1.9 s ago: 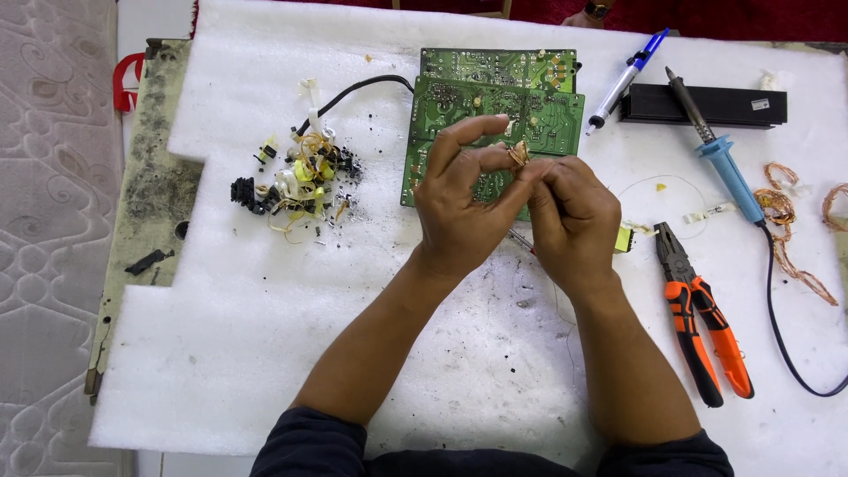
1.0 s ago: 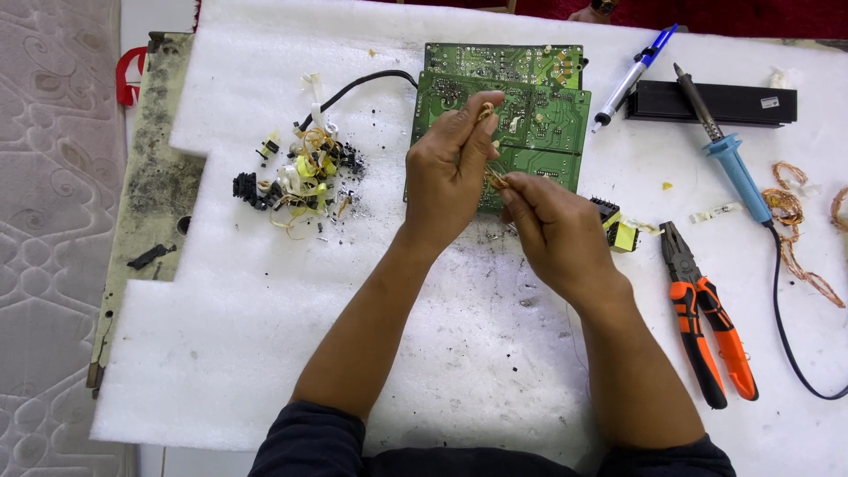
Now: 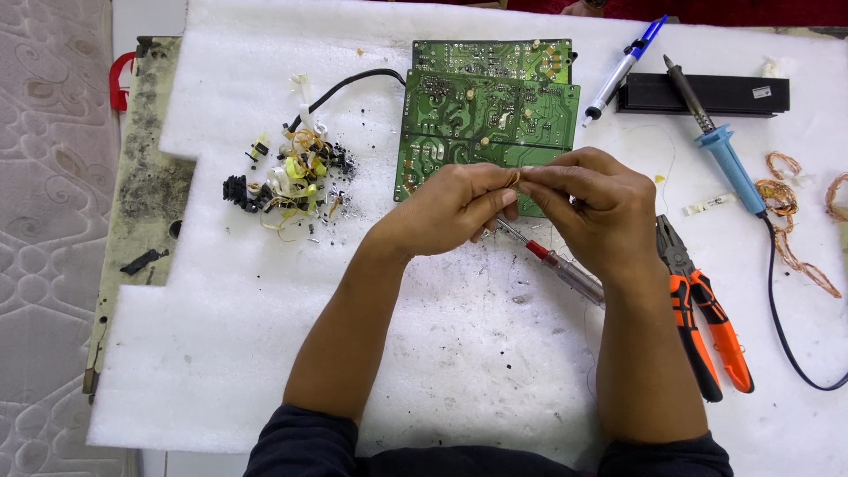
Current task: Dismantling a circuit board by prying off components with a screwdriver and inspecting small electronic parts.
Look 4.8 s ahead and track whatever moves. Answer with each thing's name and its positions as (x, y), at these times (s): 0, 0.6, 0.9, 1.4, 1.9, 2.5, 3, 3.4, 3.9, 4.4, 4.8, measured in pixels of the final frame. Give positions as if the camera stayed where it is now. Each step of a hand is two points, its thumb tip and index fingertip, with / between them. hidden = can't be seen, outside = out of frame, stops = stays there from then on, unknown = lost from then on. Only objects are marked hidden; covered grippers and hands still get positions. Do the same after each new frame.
small coil of copper wire: (515, 178) (506, 190) (492, 131) (444, 108) (501, 153) (513, 189) (527, 160) (525, 147) (458, 133) (433, 117) (515, 166)
left hand: (505, 195)/(521, 196) (500, 203)/(501, 216) (493, 139)/(525, 138) (448, 110)/(482, 116) (497, 143)/(503, 153) (504, 198)/(512, 192) (524, 173)/(530, 206) (525, 153)/(542, 109) (462, 124)/(498, 141) (420, 104)/(456, 107) (505, 163)/(521, 165)
right hand: (527, 180)/(528, 171) (522, 190)/(517, 173) (543, 157)/(540, 140) (470, 214)/(459, 187) (521, 185)/(518, 184) (525, 175)/(528, 166) (551, 157)/(540, 131) (531, 160)/(530, 149) (484, 199)/(493, 153) (466, 215)/(457, 193) (532, 178)/(522, 161)

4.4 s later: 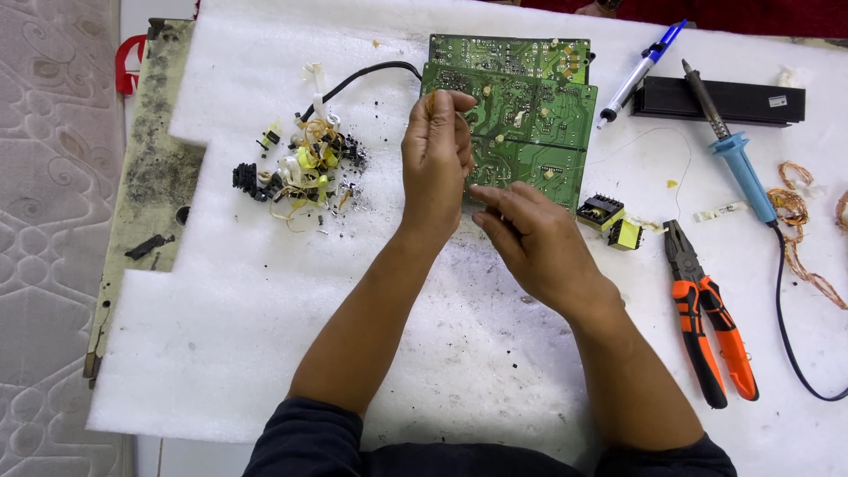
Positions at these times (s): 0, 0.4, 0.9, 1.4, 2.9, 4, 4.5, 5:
small coil of copper wire: (450, 111) (531, 164) (551, 173) (518, 125) (524, 128) (551, 168) (563, 172) (552, 148)
left hand: (438, 97)/(474, 102) (521, 161)/(534, 164) (538, 169)/(559, 162) (514, 131)/(545, 110) (521, 125)/(548, 105) (533, 166)/(558, 154) (542, 183)/(556, 158) (547, 152)/(545, 143)
right hand: (480, 212)/(471, 189) (549, 177)/(540, 160) (574, 151)/(572, 145) (530, 162)/(529, 135) (525, 176)/(523, 159) (568, 153)/(566, 148) (590, 168)/(581, 158) (564, 152)/(560, 147)

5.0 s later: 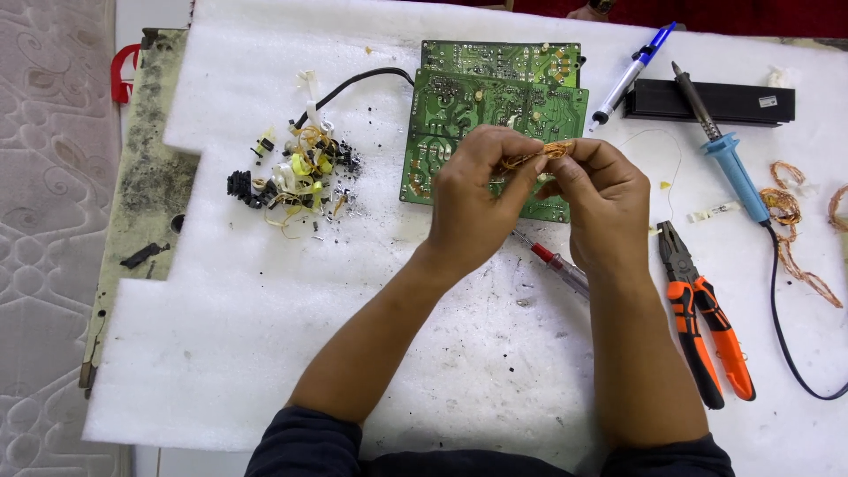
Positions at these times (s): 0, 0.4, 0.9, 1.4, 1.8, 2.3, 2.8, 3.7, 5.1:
small coil of copper wire: (543, 152) (535, 134) (420, 69) (439, 98) (515, 131) (538, 151) (556, 217) (508, 225) (513, 158)
left hand: (538, 157)/(536, 148) (519, 142)/(526, 119) (417, 88)/(421, 71) (435, 106)/(445, 83) (502, 143)/(503, 115) (520, 162)/(518, 142) (539, 217)/(544, 206) (485, 224)/(489, 216) (498, 165)/(504, 147)
right hand: (555, 156)/(552, 152) (546, 157)/(537, 141) (471, 178)/(477, 169) (477, 171)/(486, 164) (534, 157)/(533, 154) (533, 158)/(526, 153) (548, 169)/(550, 170) (520, 203)/(511, 208) (491, 234)/(480, 221)

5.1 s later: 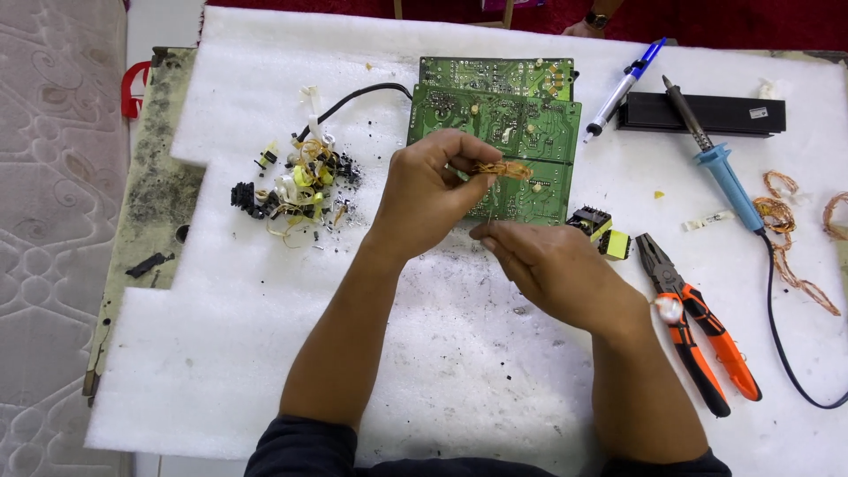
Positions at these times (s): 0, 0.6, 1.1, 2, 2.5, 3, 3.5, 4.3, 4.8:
small coil of copper wire: (505, 170) (539, 240) (520, 219) (507, 168) (519, 195) (544, 158) (540, 159) (537, 180) (500, 158)
left hand: (491, 177)/(496, 159) (524, 248)/(532, 224) (506, 219)/(512, 205) (488, 167)/(491, 152) (503, 182)/(513, 169) (537, 169)/(533, 154) (537, 179)/(524, 154) (523, 194)/(543, 169) (491, 169)/(499, 154)
right hand: (484, 244)/(474, 231) (551, 185)/(533, 199) (543, 213)/(535, 212) (502, 221)/(487, 212) (535, 178)/(513, 210) (554, 162)/(522, 175) (552, 163)/(520, 175) (586, 171)/(570, 182) (514, 205)/(512, 203)

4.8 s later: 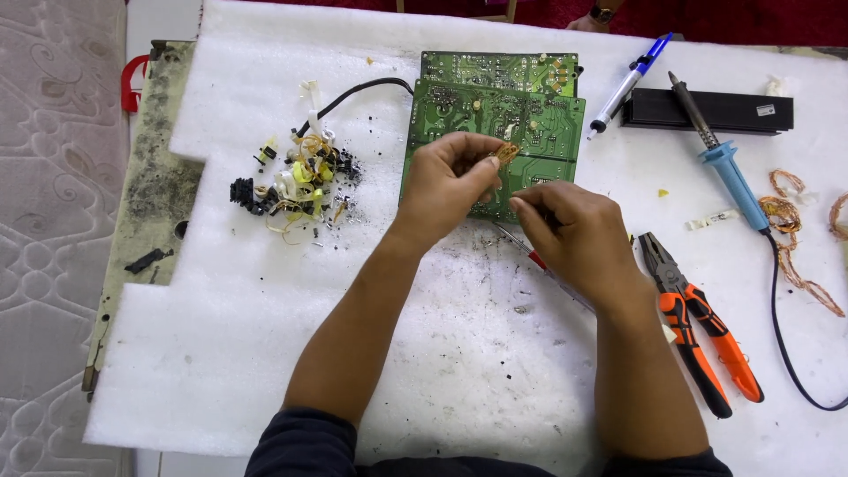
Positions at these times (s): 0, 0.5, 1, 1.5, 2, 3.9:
small coil of copper wire: (504, 155) (501, 166) (532, 202) (513, 182) (505, 175) hidden
left hand: (494, 166)/(502, 151) (489, 172)/(491, 164) (512, 209)/(522, 203) (509, 185)/(507, 186) (529, 177)/(523, 165) (492, 164)/(471, 124)
right hand: (517, 202)/(515, 201) (511, 220)/(507, 219) (528, 211)/(522, 207) (531, 191)/(518, 173) (532, 180)/(529, 168) (839, 181)/(839, 187)

